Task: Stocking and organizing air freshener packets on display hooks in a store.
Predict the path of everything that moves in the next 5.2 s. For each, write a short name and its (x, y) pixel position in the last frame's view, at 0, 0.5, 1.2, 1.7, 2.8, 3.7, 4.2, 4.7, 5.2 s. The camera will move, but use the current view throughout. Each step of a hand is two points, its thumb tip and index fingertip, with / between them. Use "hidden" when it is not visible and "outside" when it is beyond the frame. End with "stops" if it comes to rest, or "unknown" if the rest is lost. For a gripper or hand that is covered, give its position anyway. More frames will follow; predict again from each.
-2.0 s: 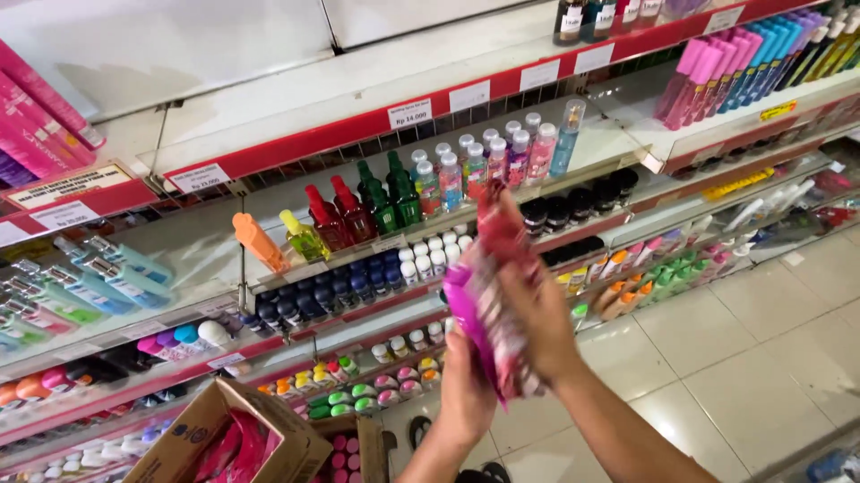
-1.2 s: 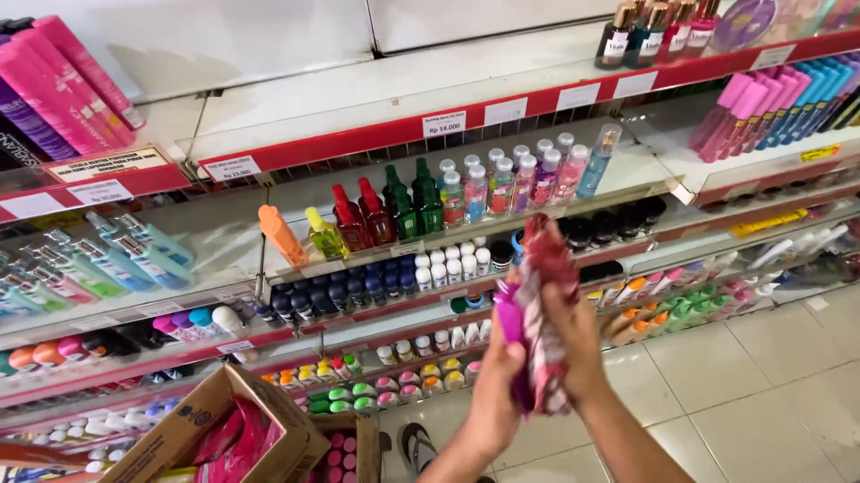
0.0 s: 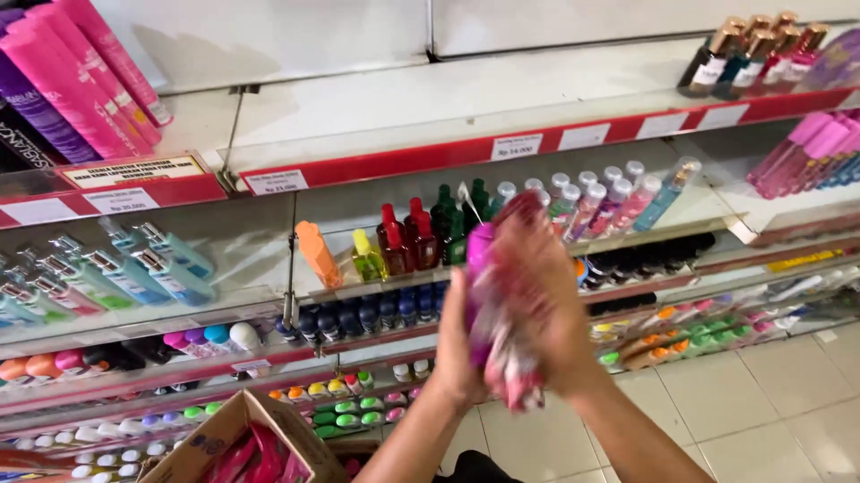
purple Stella air freshener packet: (478, 275) (420, 201) (457, 269) hidden (404, 273) (446, 249) (451, 255) (470, 233) (441, 284)
red and white checkered cloth: (515, 306) (422, 272) (469, 256) (447, 284) (487, 329) (477, 291) (493, 299) (462, 316) (470, 297)
left hand: (445, 270)/(517, 257) (404, 222)/(460, 207) (439, 265)/(477, 256) (422, 264)/(451, 254) (355, 258)/(378, 232) (443, 274)/(453, 234) (472, 296)/(436, 233) (416, 263)/(444, 228) (408, 275)/(445, 248)
right hand: (479, 326)/(476, 266) (421, 268)/(417, 211) (467, 238)/(482, 195) (474, 271)/(479, 223) (465, 271)/(451, 259) (467, 260)/(488, 219) (485, 263)/(493, 237) (456, 302)/(453, 270) (464, 270)/(468, 237)

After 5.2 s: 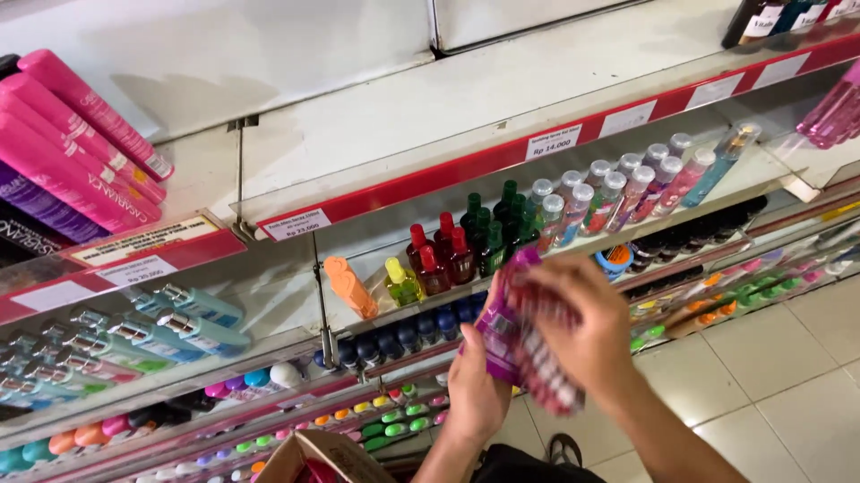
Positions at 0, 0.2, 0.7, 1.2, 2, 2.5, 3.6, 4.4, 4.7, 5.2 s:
purple Stella air freshener packet: (501, 322) (499, 316) (472, 295) (521, 264) (608, 242) (609, 226) (586, 210) (602, 203) (569, 170) (534, 201)
red and white checkered cloth: (544, 342) (563, 300) (609, 322) (574, 322) (657, 227) (650, 224) (631, 224) (619, 225) (593, 236) (586, 256)
left hand: (462, 319)/(497, 277) (444, 308)/(481, 272) (396, 293)/(427, 248) (453, 270)/(467, 225) (551, 254)/(562, 203) (547, 232)/(555, 180) (535, 231)/(526, 175) (571, 225)/(565, 165) (553, 216)/(539, 163) (514, 214)/(465, 182)
right hand: (529, 307)/(531, 272) (537, 259)/(551, 230) (572, 285)/(569, 263) (544, 319)/(559, 289) (643, 206)/(641, 167) (643, 220)/(636, 173) (627, 221)/(632, 172) (606, 229)/(602, 182) (591, 249)/(584, 208) (584, 269)/(578, 228)

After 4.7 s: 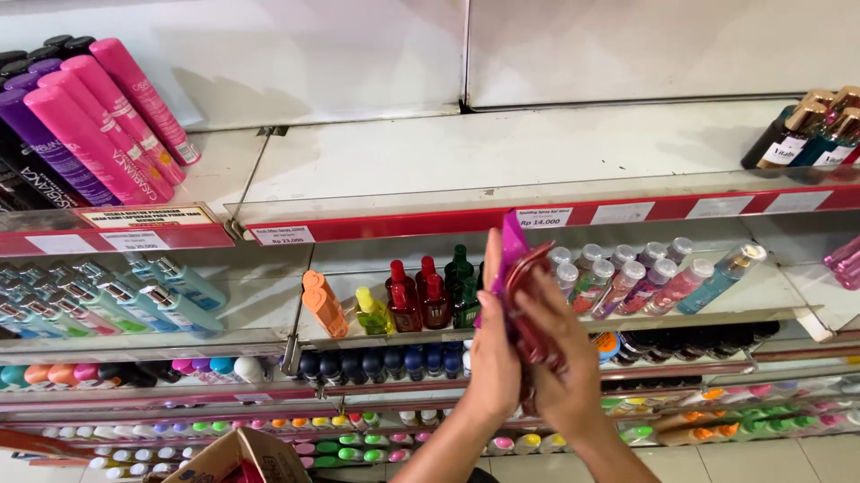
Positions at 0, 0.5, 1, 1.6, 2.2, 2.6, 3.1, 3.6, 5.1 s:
purple Stella air freshener packet: (511, 255) (475, 275) (495, 264) (507, 286) (511, 305) (502, 278) (537, 333) (532, 340) (554, 359)
red and white checkered cloth: (531, 322) (525, 339) (547, 347) (557, 349) (553, 351) (520, 327) (586, 369) (571, 343) (735, 341)
left hand: (478, 296)/(490, 240) (444, 284)/(422, 239) (518, 317)/(472, 232) (516, 319)/(466, 247) (491, 299)/(489, 269) (489, 299)/(501, 276) (512, 323)/(498, 257) (518, 307)/(524, 302) (515, 305)/(520, 309)
right hand: (530, 334)/(525, 293) (525, 351)/(521, 310) (521, 328)/(533, 285) (538, 319)/(544, 292) (536, 315)/(546, 287) (519, 351)/(509, 307) (576, 348)/(582, 318) (575, 373)/(571, 346) (771, 325)/(726, 298)

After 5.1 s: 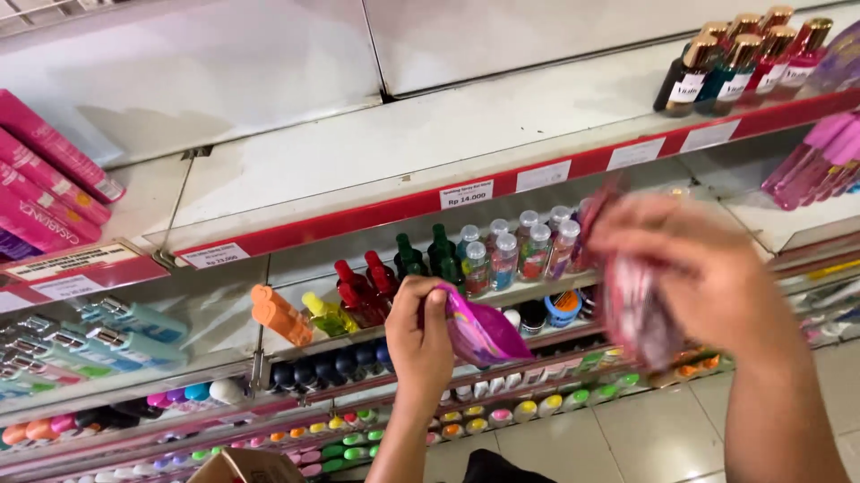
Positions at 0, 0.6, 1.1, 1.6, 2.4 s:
purple Stella air freshener packet: (481, 331) (440, 376) (452, 362) (574, 348) (551, 420)
red and white checkered cloth: (632, 288) (575, 112) (619, 119) stops
left hand: (439, 287)/(444, 290) (383, 335)/(389, 329) (412, 303)/(444, 303) (510, 349)/(503, 296) (501, 360)/(504, 346)
right hand: (652, 268)/(603, 251) (536, 163)/(540, 107) (519, 335)/(518, 320) (592, 312)/(595, 309) (537, 403)/(518, 387)

